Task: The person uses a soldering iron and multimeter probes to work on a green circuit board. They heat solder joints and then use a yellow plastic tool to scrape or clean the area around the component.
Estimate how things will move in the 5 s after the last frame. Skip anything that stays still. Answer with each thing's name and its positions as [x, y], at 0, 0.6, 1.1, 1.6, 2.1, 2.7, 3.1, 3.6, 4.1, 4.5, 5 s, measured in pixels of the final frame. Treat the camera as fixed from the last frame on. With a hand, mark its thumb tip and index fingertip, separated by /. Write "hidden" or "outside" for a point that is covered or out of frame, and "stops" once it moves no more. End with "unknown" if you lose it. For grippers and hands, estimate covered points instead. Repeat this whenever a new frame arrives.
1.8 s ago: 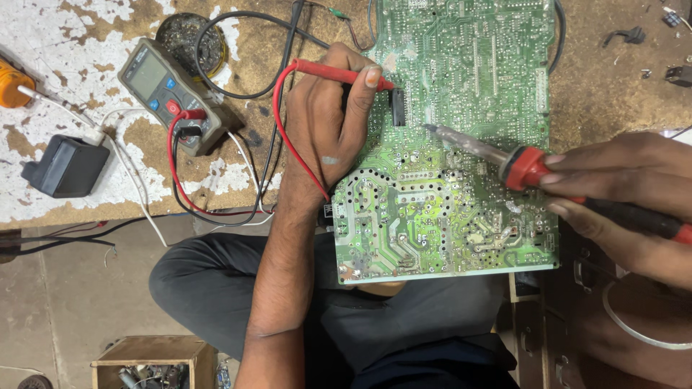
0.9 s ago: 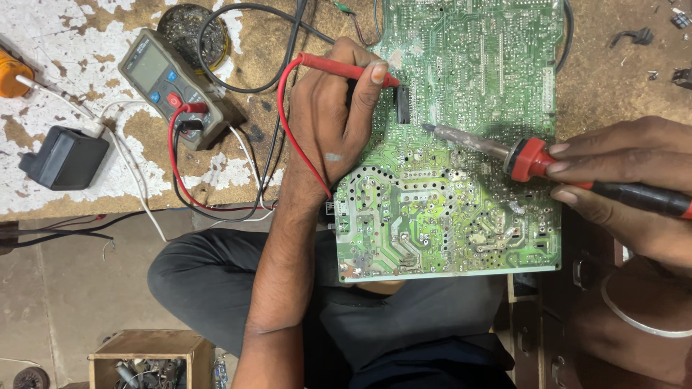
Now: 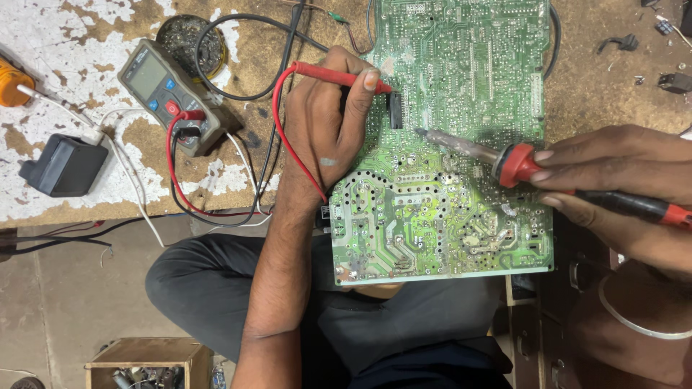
red and black soldering iron: [532, 170] [539, 168] [537, 167] [539, 175] outside outside [614, 181] [554, 170] [554, 179] [543, 174] [547, 181]
right hand: [556, 202]/[545, 184] [556, 213]/[549, 201] [553, 200]/[545, 180] [563, 222]/[570, 218] outside outside [627, 187]/[639, 176] [571, 194]/[577, 173] [570, 206]/[577, 190] [559, 205]/[564, 187] [569, 216]/[571, 199]

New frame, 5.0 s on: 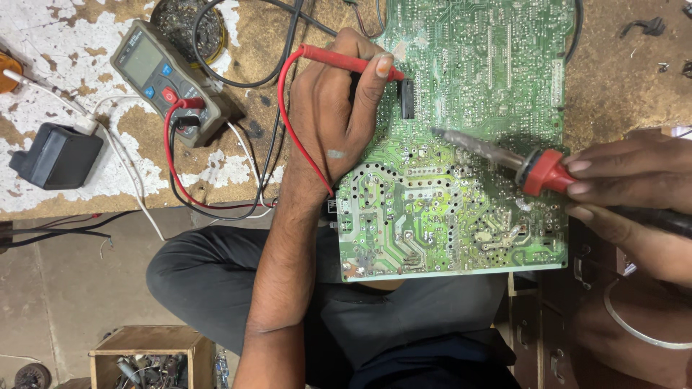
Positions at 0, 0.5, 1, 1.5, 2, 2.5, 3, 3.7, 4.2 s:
red and black soldering iron: [559, 177] [559, 174] [549, 176] [548, 175] [680, 109] [671, 134] [558, 141] [544, 148] [543, 146]
right hand: [581, 214]/[585, 197] [580, 205]/[589, 191] [562, 209]/[565, 192] [565, 204]/[565, 187] [647, 171]/[653, 158] [657, 164]/[666, 153] [567, 164]/[577, 145] [559, 187]/[557, 173] [554, 188]/[557, 179]

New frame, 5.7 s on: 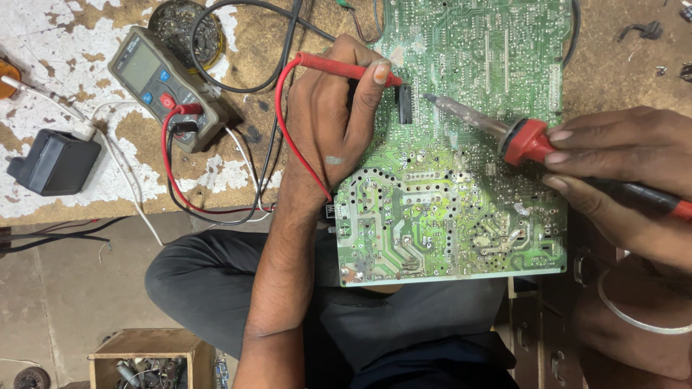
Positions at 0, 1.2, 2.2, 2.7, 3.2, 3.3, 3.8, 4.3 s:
red and black soldering iron: [541, 148] [541, 148] [536, 147] [542, 154] [546, 146] [542, 146] [543, 154] outside
right hand: [551, 195]/[556, 188] [541, 193]/[549, 196] [549, 192]/[547, 180] [556, 198]/[558, 195] [550, 189]/[563, 193] [549, 185]/[561, 189] [572, 193]/[576, 187] outside

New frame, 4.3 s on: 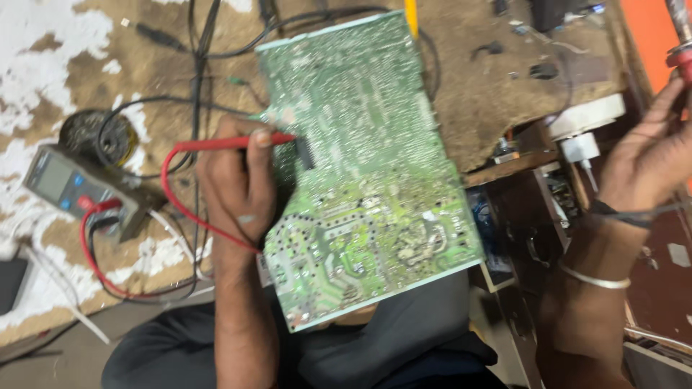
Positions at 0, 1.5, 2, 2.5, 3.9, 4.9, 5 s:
red and black soldering iron: [682, 65] [583, 49] hidden hidden hidden hidden hidden
red multimeter probe: [236, 143] [240, 142] [224, 160] [228, 156] [242, 150] stops
yellow tweezers: [411, 16] [411, 16] [387, 8] outside [303, 78] [307, 133] [303, 103]
left hand: [259, 130]/[266, 140] [260, 124]/[267, 135] [249, 143]/[248, 146] [253, 134]/[245, 137] [261, 135]/[267, 143] [267, 138]/[269, 146] [266, 138]/[269, 145]
right hand: outside [414, 7]/[426, 3] unknown

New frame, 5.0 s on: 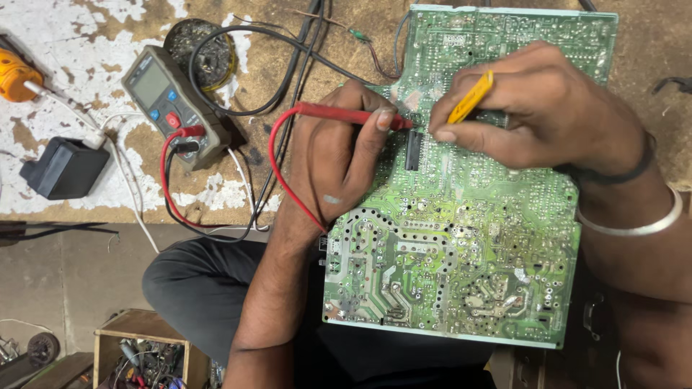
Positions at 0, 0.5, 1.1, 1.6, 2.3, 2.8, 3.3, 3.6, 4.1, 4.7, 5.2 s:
yellow tweezers: [467, 103] [540, 96] [470, 81] [470, 84] [469, 86] [463, 115] [434, 173] [429, 169] [436, 127] [466, 113] [466, 92]
left hand: [385, 110]/[381, 117] [381, 105]/[379, 114] [382, 106]/[379, 115] [383, 107]/[381, 116] [383, 107]/[381, 116] [382, 107]/[377, 114] [379, 102]/[376, 112] [376, 100]/[377, 112] stops
right hand: [427, 148]/[425, 132] [462, 126]/[461, 122] [438, 122]/[433, 108] [442, 123]/[440, 111] [441, 127]/[439, 115] [440, 150]/[438, 133] [429, 146]/[414, 142] [430, 156]/[421, 143] [418, 155]/[423, 142] [436, 139]/[440, 131] [429, 120]/[437, 122]

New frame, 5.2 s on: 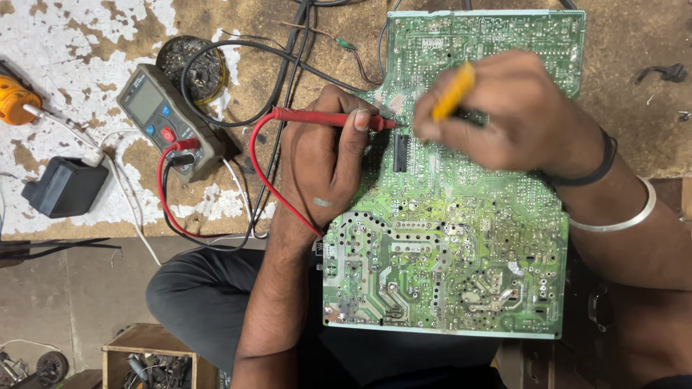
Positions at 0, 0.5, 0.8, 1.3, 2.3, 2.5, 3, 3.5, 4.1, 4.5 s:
yellow tweezers: [451, 95] [451, 69] [450, 76] [451, 84] [487, 59] [451, 87] [453, 107] [461, 75] [457, 67] [463, 80]
right hand: [416, 123]/[425, 125] [406, 95]/[406, 90] [420, 108]/[418, 101] [434, 120]/[426, 109] [425, 96]/[424, 94] [429, 125]/[425, 114] [413, 140]/[412, 127] [426, 112]/[421, 104] [426, 132]/[430, 112] [422, 117]/[416, 101]

